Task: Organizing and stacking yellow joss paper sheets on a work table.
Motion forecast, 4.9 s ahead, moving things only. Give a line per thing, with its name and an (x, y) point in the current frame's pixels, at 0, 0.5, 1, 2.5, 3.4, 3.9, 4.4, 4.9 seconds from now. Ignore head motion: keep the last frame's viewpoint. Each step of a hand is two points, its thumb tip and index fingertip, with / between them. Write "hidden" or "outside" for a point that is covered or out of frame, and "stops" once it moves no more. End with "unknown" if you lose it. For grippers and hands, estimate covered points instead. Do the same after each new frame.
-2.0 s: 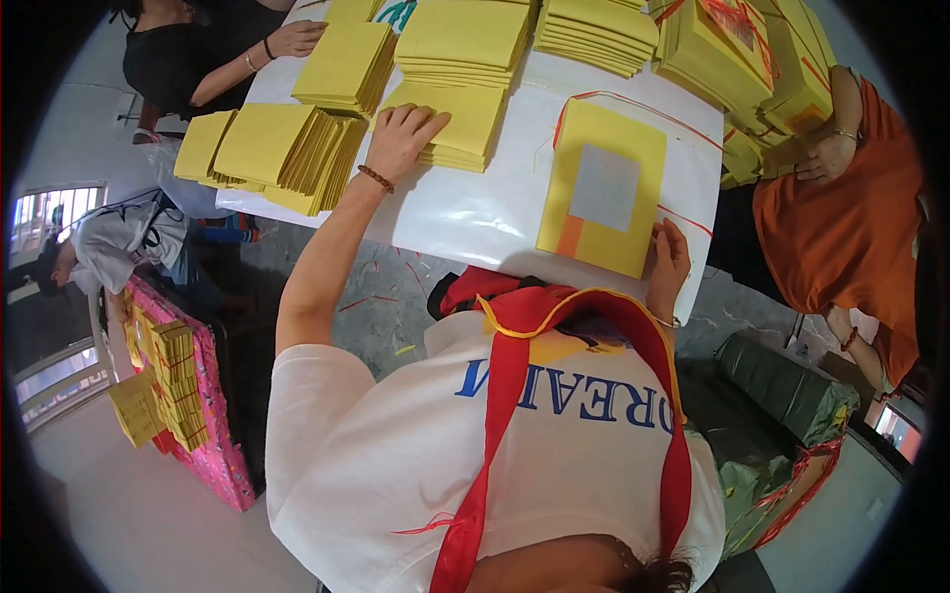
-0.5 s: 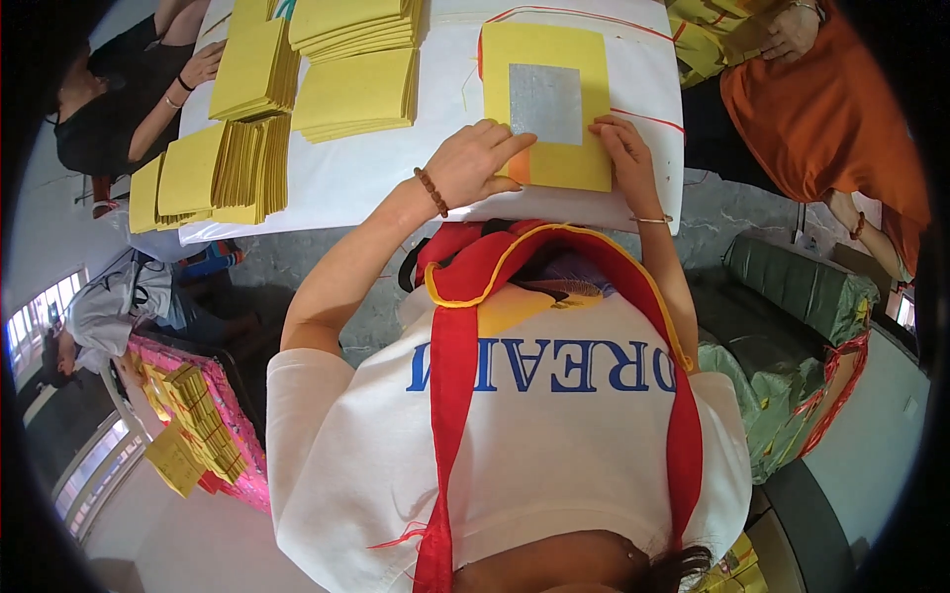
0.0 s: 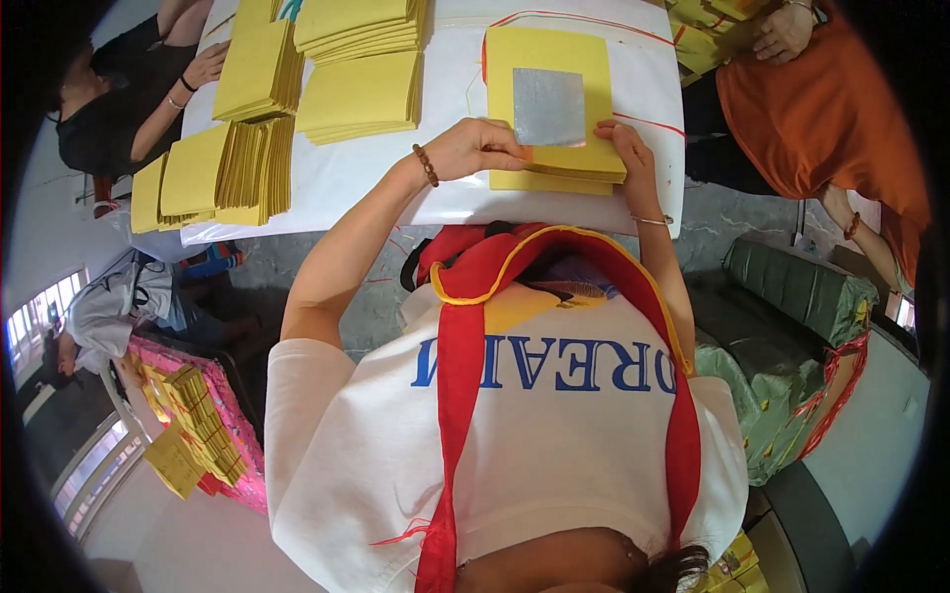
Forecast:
yellow joss paper sheets with silver foil: (549, 107) (548, 104) (549, 99) (549, 104) (548, 97) (546, 138) (546, 123) (561, 122)
left hand: (519, 170)/(520, 163) (513, 150)/(510, 154) (510, 135)/(511, 144) (506, 194)/(536, 167) (497, 133)/(517, 106) (496, 178)/(511, 166) (503, 135)/(494, 120) (558, 145)/(562, 104)

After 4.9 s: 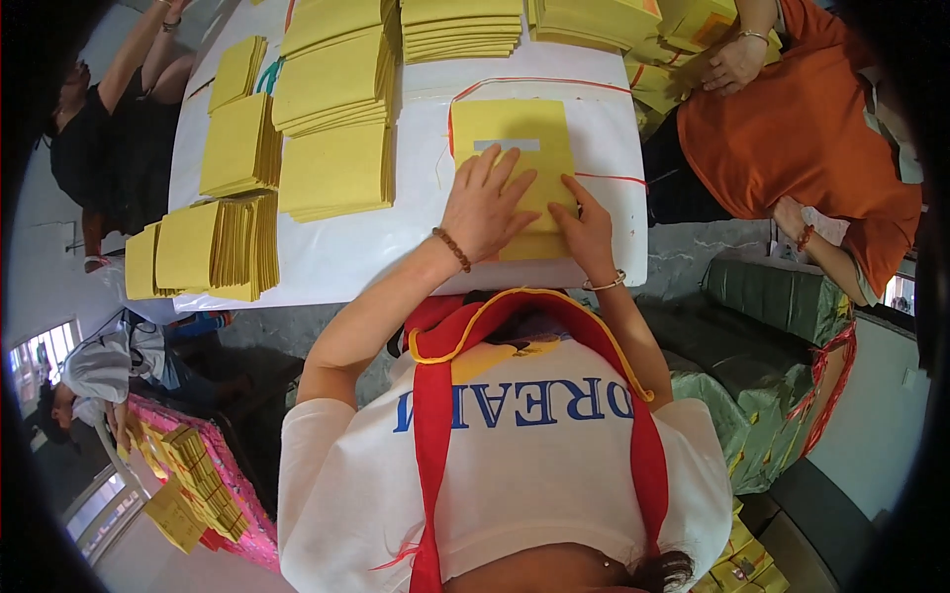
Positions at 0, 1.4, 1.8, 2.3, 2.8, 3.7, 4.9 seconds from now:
yellow joss paper sheets with silver foil: (527, 190) (326, 179) (337, 172) stops
left hand: (525, 212)/(526, 173) (338, 190)/(347, 161) (350, 210)/(352, 171) (348, 212)/(344, 167) (453, 194)/(425, 158) (493, 228)/(481, 192) (490, 216)/(491, 221)
right hand: (553, 206)/(564, 179) (600, 211)/(600, 196) (586, 223)/(596, 205) (584, 223)/(593, 202) (581, 208)/(587, 187) (567, 205)/(567, 179) (559, 217)/(555, 185)

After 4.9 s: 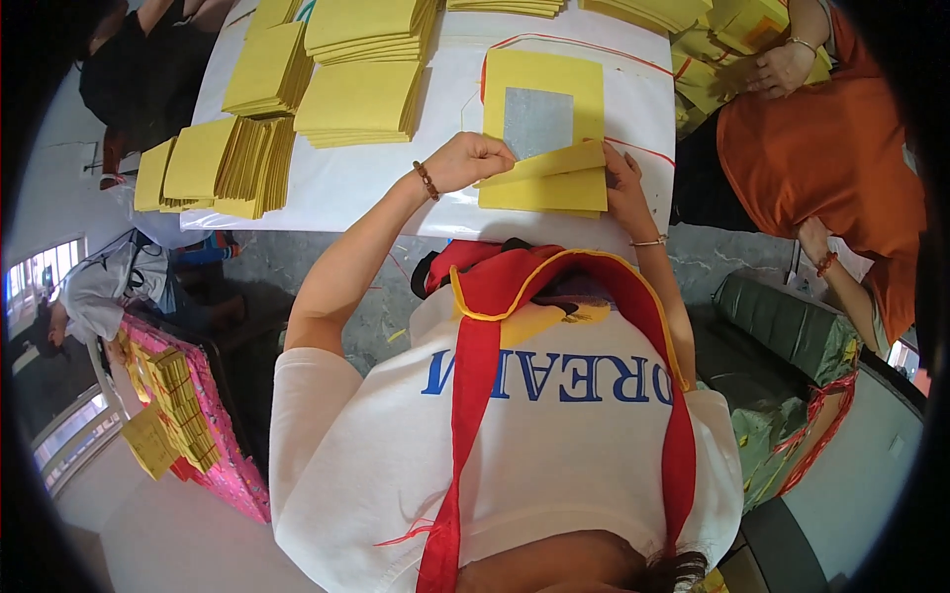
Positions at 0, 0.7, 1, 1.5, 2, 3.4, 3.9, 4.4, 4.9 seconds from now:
yellow joss paper sheets with silver foil: (542, 120) (542, 123) (542, 120) (537, 123) (544, 114) (542, 155) stops
left hand: (510, 166)/(510, 172) (509, 214)/(546, 186) (515, 196)/(533, 175) (496, 201)/(529, 194) (510, 202)/(531, 176) (487, 200)/(495, 191) (493, 152)/(487, 152) (519, 153)/(511, 121) (551, 186)/(557, 148)
right hand: (582, 184)/(583, 151) (585, 176)/(581, 161) (590, 172)/(584, 153) (572, 189)/(570, 166) (593, 167)/(585, 152) (589, 221)/(584, 202) (582, 158)/(589, 138) (583, 155)/(590, 136) (549, 209)/(566, 167)

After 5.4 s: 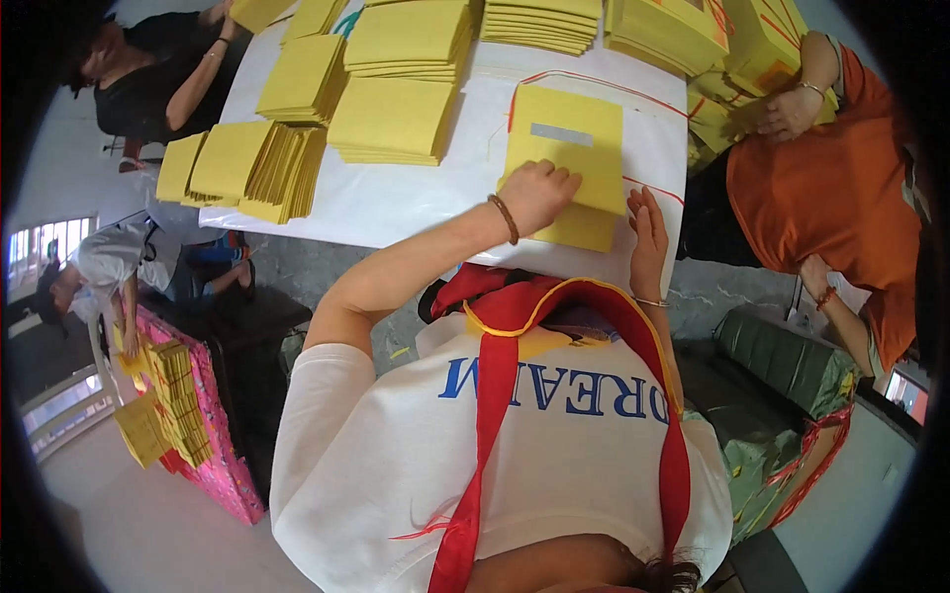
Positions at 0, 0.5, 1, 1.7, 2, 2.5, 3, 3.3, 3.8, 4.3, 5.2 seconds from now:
yellow joss paper sheets with silver foil: (567, 173) (392, 119) (400, 122) (386, 112) stops
yellow joss paper sheets with silver foil: hidden (562, 165) (562, 165) (560, 163) (562, 160) (562, 157) (561, 158) (560, 158) (562, 154) (557, 206) (560, 178)
left hand: (552, 196)/(572, 171) (368, 136)/(394, 111) (383, 161)/(401, 121) (523, 231)/(535, 205) (525, 212)/(529, 203) (525, 196)/(525, 198) (520, 239)/(546, 219) (524, 223)/(530, 213) (520, 204)/(533, 173) (502, 226)/(523, 219) (519, 165)/(510, 165)
right hand: (637, 208)/(634, 189) (610, 213)/(613, 195) (611, 217)/(612, 198) (595, 218)/(598, 201) (612, 207)/(603, 197) (599, 215)/(602, 193) (600, 213)/(602, 198) (606, 212)/(603, 195) (601, 209)/(604, 191) (599, 249)/(599, 222) (594, 191)/(609, 169)

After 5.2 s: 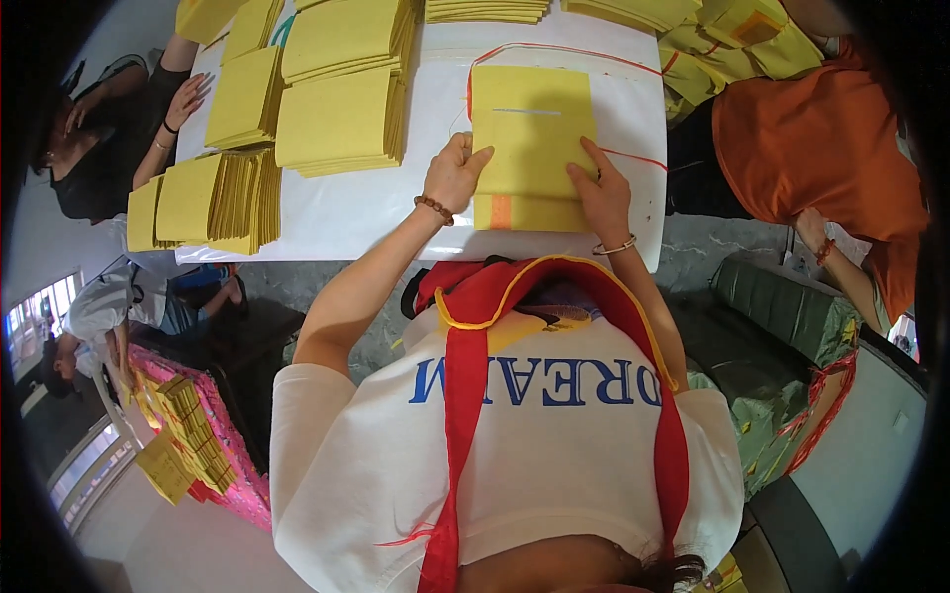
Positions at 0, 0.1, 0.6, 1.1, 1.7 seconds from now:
yellow joss paper sheets with silver foil: (533, 156) (532, 156) (533, 158) (535, 153) (320, 115)
left hand: (487, 151)/(478, 150) (481, 147)/(471, 145) (547, 184)/(549, 148) (536, 200)/(551, 168) (317, 138)/(332, 105)
right hand: (570, 168)/(584, 141) (569, 169)/(583, 143) (568, 172)/(588, 141) (569, 178)/(576, 145) (621, 178)/(624, 155)

